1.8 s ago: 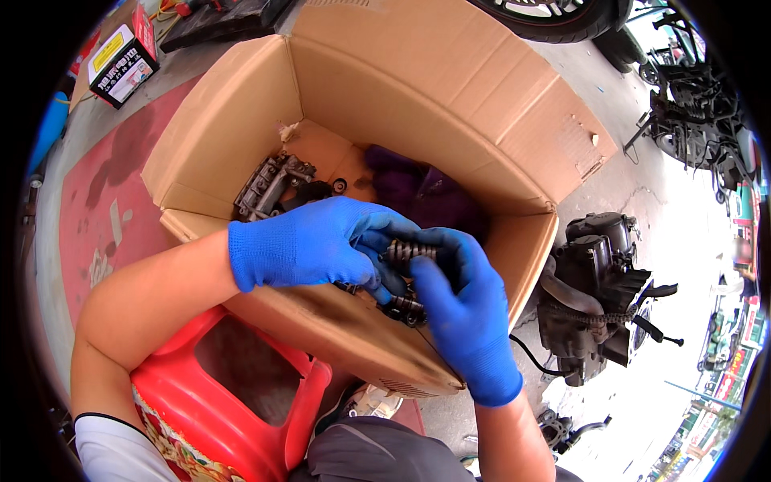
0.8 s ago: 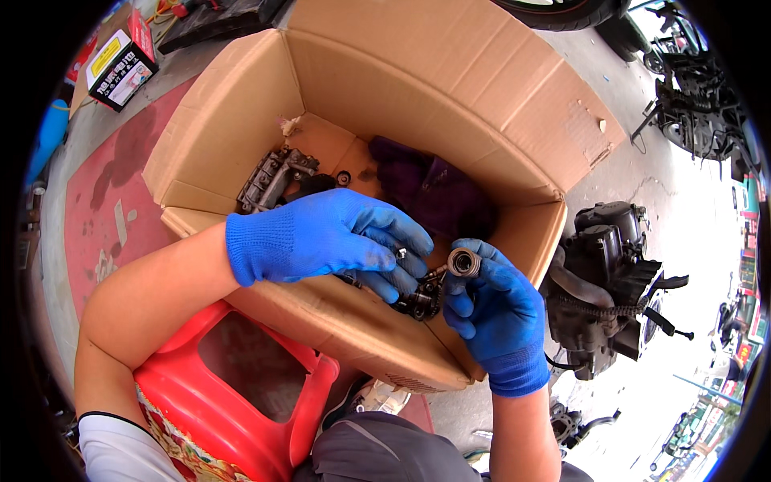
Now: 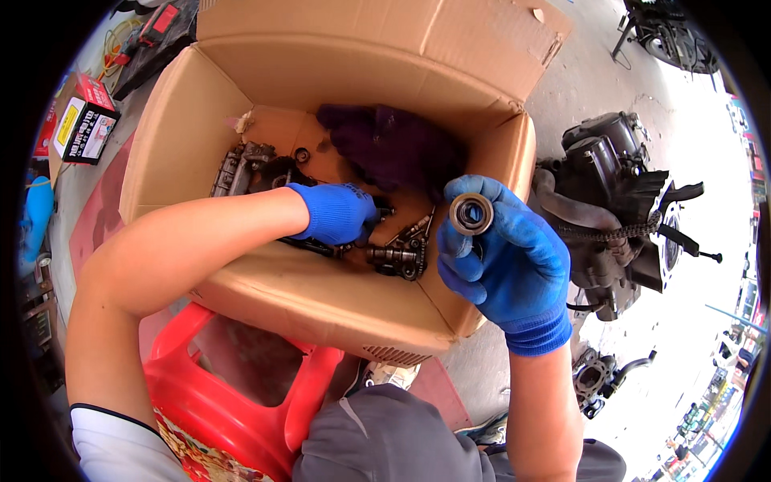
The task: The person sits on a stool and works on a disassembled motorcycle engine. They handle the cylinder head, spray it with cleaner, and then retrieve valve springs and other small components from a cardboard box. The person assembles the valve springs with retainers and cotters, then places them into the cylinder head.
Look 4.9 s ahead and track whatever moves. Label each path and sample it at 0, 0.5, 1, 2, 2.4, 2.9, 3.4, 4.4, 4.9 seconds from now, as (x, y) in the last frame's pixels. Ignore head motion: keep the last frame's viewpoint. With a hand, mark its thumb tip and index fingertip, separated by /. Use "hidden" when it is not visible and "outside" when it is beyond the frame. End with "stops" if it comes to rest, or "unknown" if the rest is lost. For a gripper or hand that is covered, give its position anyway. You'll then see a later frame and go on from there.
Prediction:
coiled steel valve spring: (471, 214) (486, 211) (490, 203) (663, 434) (611, 439) (582, 413) (583, 405) hidden hidden
black cylinder head with rubber hose: hidden hidden hidden (652, 461) (652, 461) (580, 378) (587, 384) (599, 391) (592, 394)
left hand: (362, 240)/(360, 231) (361, 232)/(357, 232) (363, 217)/(400, 209) (668, 425)/(671, 411) (618, 433)/(615, 426) (603, 372)/(596, 353) (597, 386)/(595, 374) (590, 396)/(593, 366) (584, 397)/(592, 367)
right hand: (515, 207)/(459, 185) (520, 205)/(464, 182) (528, 200)/(476, 194) (669, 448)/(671, 426) (612, 444)/(615, 431) (582, 417)/(585, 407) (584, 409)/(586, 399) (581, 408)/(581, 401) (577, 405)/(577, 402)

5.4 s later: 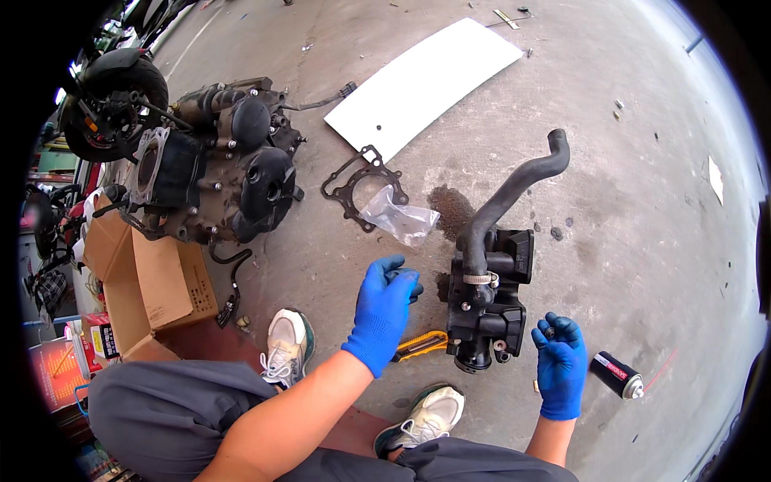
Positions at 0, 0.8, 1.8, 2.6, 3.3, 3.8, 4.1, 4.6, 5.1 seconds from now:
black cylinder head with rubber hose: (488, 296) (489, 295) (458, 264) stops
small clear plastic bag: (400, 217) (400, 217) (400, 217) (409, 232) (361, 246) (343, 274) (357, 294) (361, 283) (369, 157)
left hand: (417, 273)/(406, 257) (500, 292)/(447, 236) (368, 289)/(364, 247) (385, 231)/(381, 226) (293, 204)/(332, 209) (333, 209)/(372, 216) (315, 193)/(364, 201) (299, 184)/(342, 182) (299, 183)/(353, 185)
right hand: (554, 341)/(561, 317) (522, 340)/(521, 325) (592, 336)/(590, 314) (386, 312)/(402, 288) (337, 259)/(374, 259) (347, 295)/(348, 224) (367, 296)/(351, 243) (380, 293)/(342, 243) (461, 157)/(472, 97)

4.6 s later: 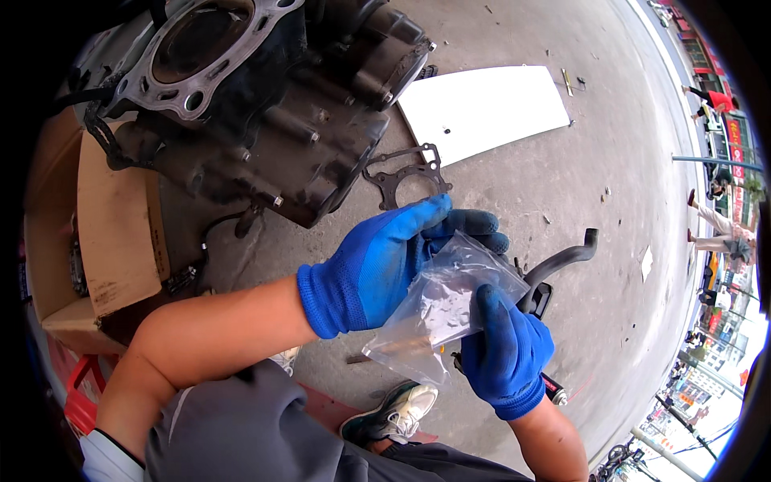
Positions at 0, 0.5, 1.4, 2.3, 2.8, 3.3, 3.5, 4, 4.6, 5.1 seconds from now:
small clear plastic bag: (443, 306) (499, 200) stops
round metal spring retainer: hidden hidden hidden (456, 274) (446, 276) (452, 256) (457, 253) (452, 259) (461, 275) (464, 273)
left hand: (436, 193)/(491, 222) (443, 197)/(503, 232) (431, 283)/(458, 305) (436, 213)/(487, 259) (438, 227)/(482, 260) (439, 220)/(484, 234) (443, 219)/(487, 228) (445, 234)/(485, 235) (452, 289)/(475, 262) (452, 289)/(473, 261)
right hand: (478, 325)/(483, 285) (602, 274)/(618, 237) (449, 322)/(459, 262) (440, 316)/(447, 296) (431, 328)/(429, 298) (437, 311)/(446, 288) (439, 307)/(446, 284) (445, 310)/(454, 292) (472, 297)/(474, 280) (474, 291)/(475, 276)

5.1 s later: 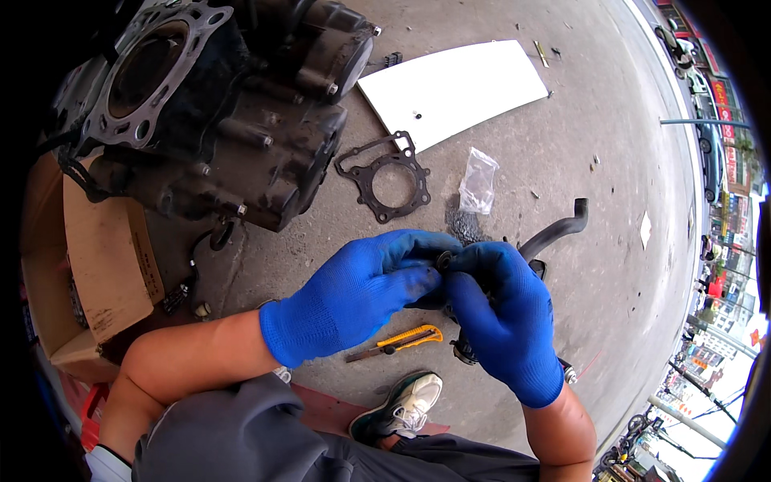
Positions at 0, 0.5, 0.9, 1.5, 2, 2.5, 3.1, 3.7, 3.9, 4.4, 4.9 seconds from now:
round metal spring retainer: (445, 260) (445, 258) (446, 256) (451, 262) (454, 263) (451, 258) (438, 269) (436, 259) (436, 258) (429, 245) (445, 268)
left hand: (432, 278)/(454, 247) (433, 274)/(454, 245) (433, 274)/(453, 239) (439, 282)/(460, 244) (433, 281)/(460, 245) (439, 276)/(461, 244) (432, 283)/(456, 253) (428, 279)/(458, 249) (426, 255)/(456, 251) (404, 231)/(447, 236) (436, 286)/(461, 261)
right hand: (456, 279)/(456, 263) (498, 264)/(482, 255) (489, 273)/(484, 258) (471, 278)/(473, 252) (464, 290)/(467, 257) (478, 274)/(481, 245) (457, 286)/(456, 261) (453, 281)/(459, 262) (455, 281)/(462, 260) (439, 298)/(439, 275) (458, 280)/(464, 263)

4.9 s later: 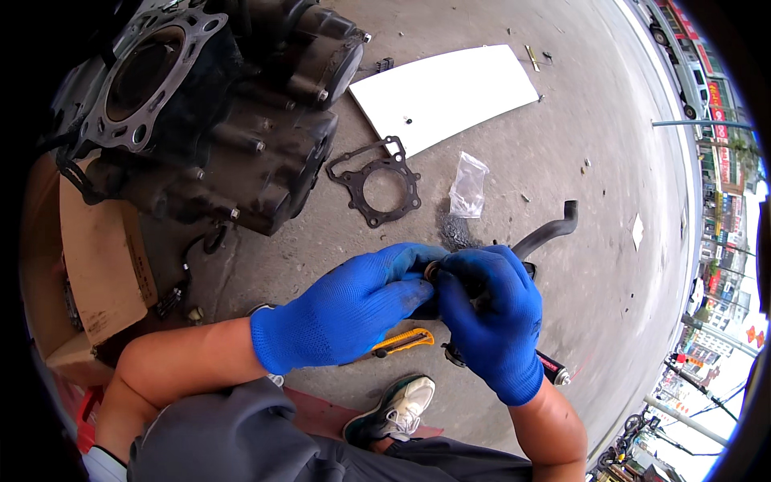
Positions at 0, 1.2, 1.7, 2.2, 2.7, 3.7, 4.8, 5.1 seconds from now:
round metal spring retainer: (432, 270) (425, 283) (419, 288) (423, 278) (427, 268) (405, 263) (405, 245) (400, 243)
left hand: (424, 288)/(449, 263) (419, 287)/(442, 288) (416, 295)/(432, 280) (400, 263)/(430, 262) (414, 283)/(440, 256) (403, 271)/(440, 242) (378, 207)/(431, 229) (371, 208)/(425, 226)
right hand: (446, 282)/(452, 265) (449, 289)/(444, 264) (437, 302)/(427, 270) (460, 277)/(463, 237) (438, 292)/(448, 265) (425, 284)/(420, 252) (405, 284)/(420, 261) (409, 284)/(421, 268)

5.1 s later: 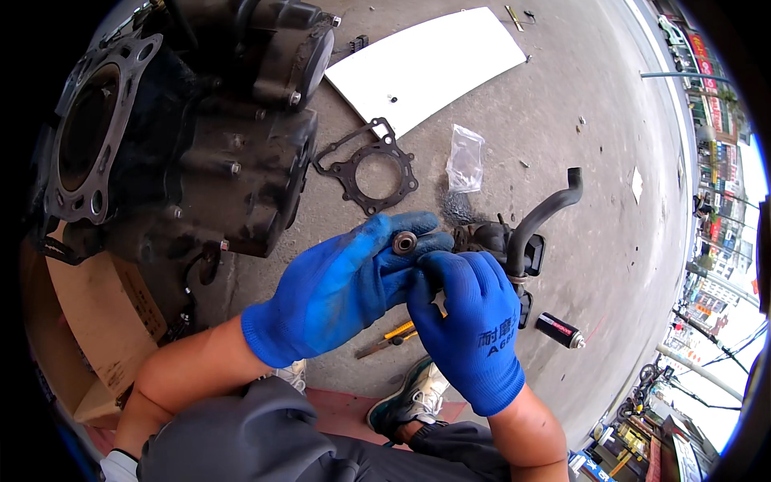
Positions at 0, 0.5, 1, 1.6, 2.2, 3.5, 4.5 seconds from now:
round metal spring retainer: (405, 242) (393, 239) hidden hidden hidden (431, 257) (410, 222)
left hand: (369, 212)/(428, 218) (394, 242)/(430, 229) (422, 269)/(436, 265) (413, 273)/(429, 263) (417, 287)/(432, 265) (426, 287)/(458, 240) (351, 169)/(449, 194)
right hand: (420, 282)/(431, 265) (430, 284)/(440, 263) (435, 283)/(443, 260) (436, 277)/(442, 258) (441, 275)/(447, 260) (437, 286)/(439, 259) (419, 291)/(430, 259)

